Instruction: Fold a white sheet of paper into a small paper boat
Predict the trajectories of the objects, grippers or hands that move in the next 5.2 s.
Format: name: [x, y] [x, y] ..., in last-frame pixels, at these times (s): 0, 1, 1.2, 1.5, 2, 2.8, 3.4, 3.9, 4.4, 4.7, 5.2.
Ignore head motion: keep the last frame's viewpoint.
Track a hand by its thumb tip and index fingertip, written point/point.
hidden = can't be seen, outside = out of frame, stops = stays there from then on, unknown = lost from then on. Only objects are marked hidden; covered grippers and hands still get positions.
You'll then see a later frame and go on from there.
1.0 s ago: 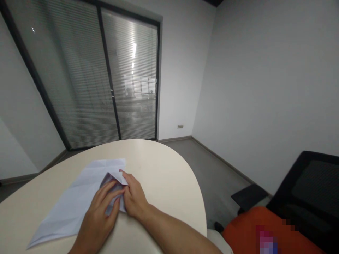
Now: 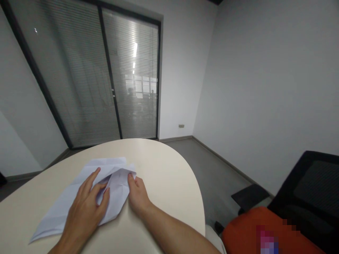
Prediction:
creased white paper sheet: [116, 192] [122, 198] [121, 201] [118, 201] [125, 193] [118, 177] [116, 168] [108, 163] [106, 166] [105, 164] [88, 169]
left hand: [109, 190]/[108, 188] [111, 197]/[118, 187] [110, 198]/[120, 187] [110, 200]/[118, 186] [110, 191]/[114, 183] [98, 181]/[109, 179] [85, 179]/[90, 178] [77, 179]/[82, 179] [72, 177]/[76, 178] [68, 178]/[66, 174] [82, 182]/[85, 173]
right hand: [129, 173]/[118, 182] [129, 180]/[121, 183] [129, 178]/[124, 180] [127, 181]/[124, 182] [133, 162]/[133, 163] [137, 164]/[134, 163] [142, 158]/[134, 158] [123, 170]/[120, 170] [134, 161]/[133, 160] [137, 147]/[139, 148] [125, 139]/[128, 136]

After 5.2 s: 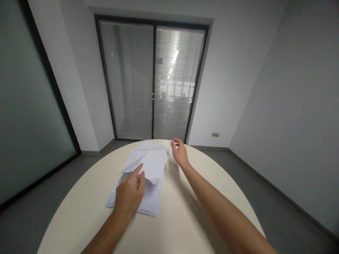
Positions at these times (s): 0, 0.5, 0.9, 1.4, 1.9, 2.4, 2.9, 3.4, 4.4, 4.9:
creased white paper sheet: [147, 163] [144, 173] [143, 184] [136, 180] [136, 178] [150, 169] [147, 164] [130, 179] [112, 172] [112, 172]
stack of white paper sheets: [143, 194] [143, 194] [143, 194] [143, 194] [139, 180] [152, 172] [148, 167] [131, 181] [111, 174] [111, 174]
left hand: [143, 173]/[142, 165] [144, 174]/[145, 182] [134, 178]/[128, 170] [155, 196]/[153, 179] [147, 194]/[150, 190] [135, 179]/[141, 174] [127, 167]/[125, 163] [111, 173]/[110, 172] [158, 180]/[156, 171] [157, 181]/[156, 172]
right hand: [173, 141]/[173, 138] [156, 179]/[158, 166] [155, 188]/[153, 180] [164, 183]/[158, 173] [160, 182]/[157, 180] [174, 174]/[171, 174] [180, 162]/[179, 163] [177, 173]/[176, 167] [169, 179]/[170, 168] [167, 182]/[169, 170]

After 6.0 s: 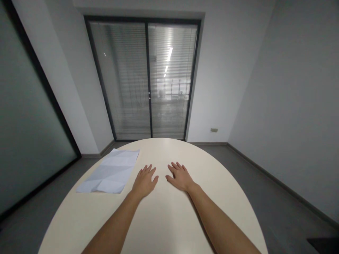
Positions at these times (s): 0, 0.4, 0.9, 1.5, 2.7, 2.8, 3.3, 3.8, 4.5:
smooth white paper sheet: hidden hidden hidden hidden hidden hidden [135, 159] [152, 182] [173, 185]
left hand: [157, 176]/[156, 168] [136, 169]/[134, 161] [131, 170]/[128, 170] [131, 169]/[130, 170] [137, 169]/[131, 164] [135, 169]/[131, 166] [133, 165]/[133, 166] [174, 187]/[176, 191] [169, 189]/[168, 175]

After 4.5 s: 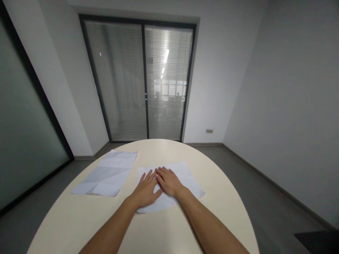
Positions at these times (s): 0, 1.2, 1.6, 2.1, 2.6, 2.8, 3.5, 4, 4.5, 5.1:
smooth white paper sheet: [167, 186] [164, 183] [164, 183] [164, 183] [164, 183] [164, 183] [160, 182] [159, 178] [161, 177] [154, 172]
left hand: [163, 189]/[162, 175] [140, 174]/[136, 168] [155, 178]/[152, 170] [155, 182]/[153, 172] [153, 180]/[150, 171] [153, 180]/[149, 171] [155, 186]/[158, 176] [154, 183]/[154, 174] [163, 196]/[163, 179] [167, 193]/[160, 177]

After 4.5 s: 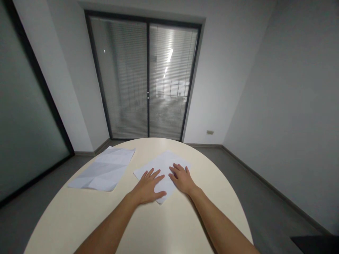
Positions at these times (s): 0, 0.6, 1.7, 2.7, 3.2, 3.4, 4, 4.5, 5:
smooth white paper sheet: [163, 174] [155, 169] [156, 168] [156, 168] [155, 168] [154, 167] [156, 168] stops
left hand: [164, 194]/[165, 177] [169, 191]/[162, 174] [157, 189]/[158, 174] [153, 188]/[156, 180] [147, 177]/[148, 174] [146, 174]/[147, 176] [143, 172]/[145, 170] [141, 167]/[135, 173] [143, 169]/[142, 169]
right hand: [170, 175]/[169, 168] [169, 176]/[167, 170] [164, 188]/[161, 176] [165, 186]/[163, 184] [166, 180]/[167, 183] [170, 178]/[172, 181] [172, 169]/[173, 171] [173, 168]/[176, 173] [172, 167]/[172, 166]

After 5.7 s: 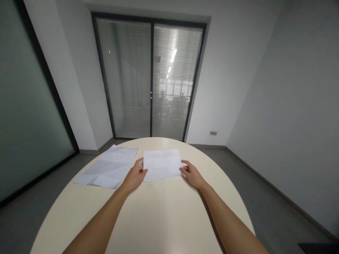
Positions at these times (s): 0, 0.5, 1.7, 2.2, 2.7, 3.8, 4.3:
smooth white paper sheet: [162, 165] [165, 172] [172, 177] [168, 177] [168, 171] [166, 167] [165, 168]
left hand: [148, 169]/[145, 159] [153, 176]/[154, 164] [165, 180]/[162, 169] [161, 178]/[159, 169] [164, 182]/[165, 173] [156, 173]/[159, 174] [153, 168]/[151, 173]
right hand: [180, 168]/[180, 162] [181, 173]/[177, 164] [167, 179]/[165, 169] [171, 173]/[171, 162] [170, 178]/[174, 166] [177, 176]/[173, 170] [180, 174]/[178, 173]

